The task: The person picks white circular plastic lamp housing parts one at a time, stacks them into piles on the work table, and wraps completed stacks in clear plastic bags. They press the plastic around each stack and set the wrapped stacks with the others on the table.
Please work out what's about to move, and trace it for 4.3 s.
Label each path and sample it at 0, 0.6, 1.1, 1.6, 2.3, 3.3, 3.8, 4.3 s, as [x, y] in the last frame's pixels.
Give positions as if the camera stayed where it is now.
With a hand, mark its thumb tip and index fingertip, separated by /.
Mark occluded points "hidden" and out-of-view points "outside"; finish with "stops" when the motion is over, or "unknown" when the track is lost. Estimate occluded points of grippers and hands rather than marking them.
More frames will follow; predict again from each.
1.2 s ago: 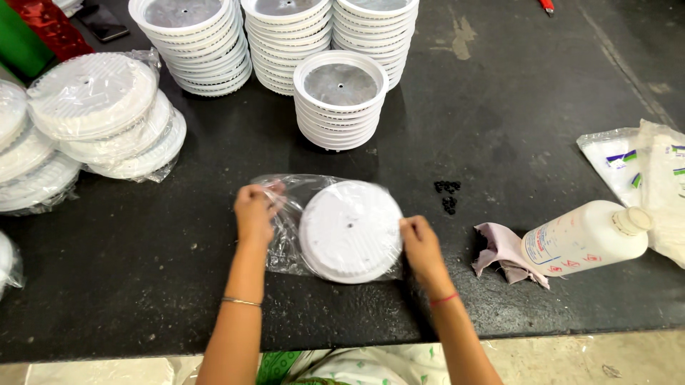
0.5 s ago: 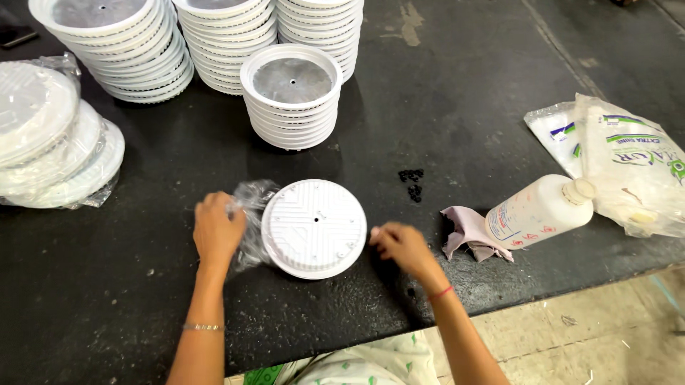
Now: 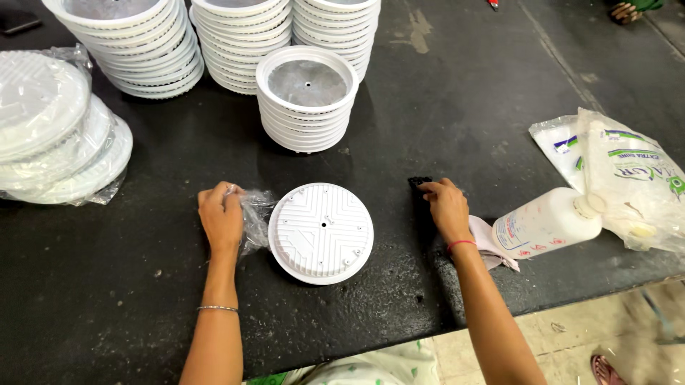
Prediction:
white ribbed round lamp housing: [321, 232] [321, 232] [321, 232] [262, 251] [299, 230] stops
clear plastic bag: [253, 219] [247, 236] [244, 245] [189, 278] [235, 267] stops
small black rubber grommet: hidden hidden hidden [354, 206] [360, 210] [296, 222] [296, 223] hidden
left hand: [234, 196]/[242, 193] [249, 190]/[240, 188] [251, 186]/[240, 194] [218, 219]/[220, 224] [248, 210]/[248, 217] [252, 210]/[257, 199] stops
right hand: [427, 194]/[422, 187] [415, 183]/[413, 180] [383, 199]/[380, 192] [350, 235]/[342, 223] [366, 214]/[366, 205] [303, 226]/[297, 219] [304, 222]/[296, 210] [304, 225]/[288, 185]

